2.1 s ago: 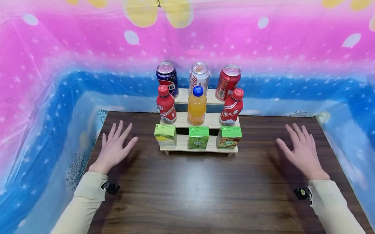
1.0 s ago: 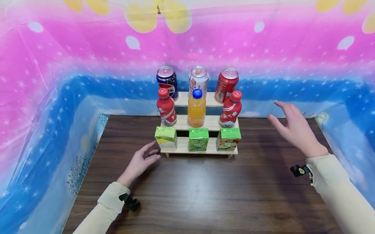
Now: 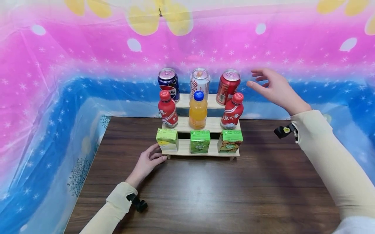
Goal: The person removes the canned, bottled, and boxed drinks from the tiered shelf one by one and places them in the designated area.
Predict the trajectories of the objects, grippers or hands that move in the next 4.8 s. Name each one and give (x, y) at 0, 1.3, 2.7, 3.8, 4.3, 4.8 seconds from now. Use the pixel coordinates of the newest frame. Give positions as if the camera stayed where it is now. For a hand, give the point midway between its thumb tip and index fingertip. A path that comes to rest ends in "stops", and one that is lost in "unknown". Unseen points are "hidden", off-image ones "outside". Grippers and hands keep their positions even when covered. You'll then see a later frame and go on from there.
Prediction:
red cola can: (228, 87) (228, 87) (269, 91) (307, 109) (309, 117) (306, 121)
right hand: (242, 80) (223, 81) (263, 84) (302, 103) (302, 113) (302, 115)

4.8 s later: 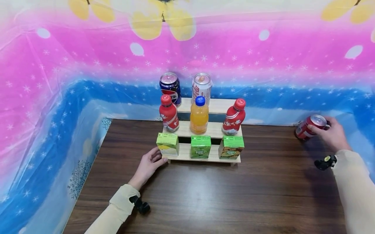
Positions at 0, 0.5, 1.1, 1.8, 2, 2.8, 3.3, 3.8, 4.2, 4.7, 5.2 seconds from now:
red cola can: (310, 127) (310, 127) (311, 129) (316, 134) stops
right hand: (306, 121) (306, 122) (310, 121) (311, 115) (306, 112) (283, 102) (270, 89) (251, 80) (234, 77) (213, 77) (201, 80)

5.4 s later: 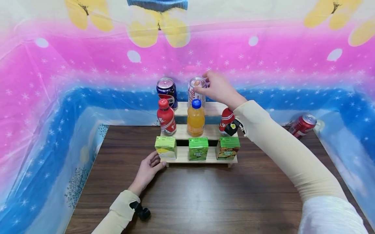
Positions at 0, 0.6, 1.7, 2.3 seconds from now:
white Coca-Cola can: (197, 92) (197, 92) (200, 92) (210, 85)
right hand: (194, 86) (190, 88) (194, 89) (204, 80)

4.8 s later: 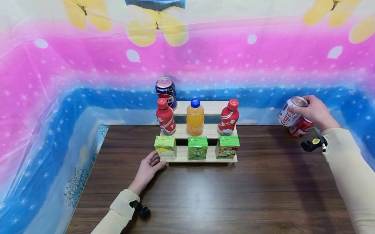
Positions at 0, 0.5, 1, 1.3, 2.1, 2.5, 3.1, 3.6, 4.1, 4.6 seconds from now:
white Coca-Cola can: (292, 112) (286, 120) (282, 125) stops
right hand: (287, 103) (281, 113) (278, 118) (278, 119) (277, 117) (281, 113) (273, 106) (261, 98) (243, 90) (226, 84)

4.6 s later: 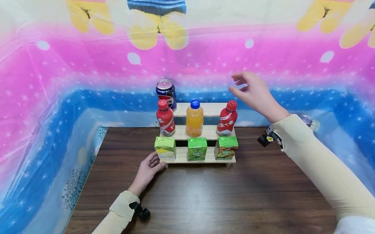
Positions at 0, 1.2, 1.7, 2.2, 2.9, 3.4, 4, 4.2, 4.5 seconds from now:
blue Pepsi can: (166, 94) (166, 94) (166, 94) (166, 94) (166, 94) (167, 94) (170, 94) (173, 91) (180, 86)
right hand: (225, 86) (182, 78) (172, 82) (163, 87) (159, 88) (160, 89) (164, 87) (168, 84) (175, 79)

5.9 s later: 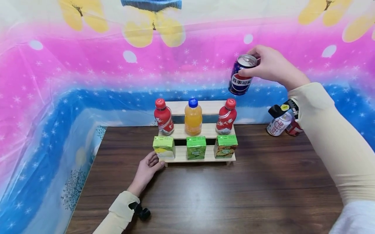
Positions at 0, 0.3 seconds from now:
blue Pepsi can: (243, 75) (253, 82)
right hand: (237, 65) (248, 73)

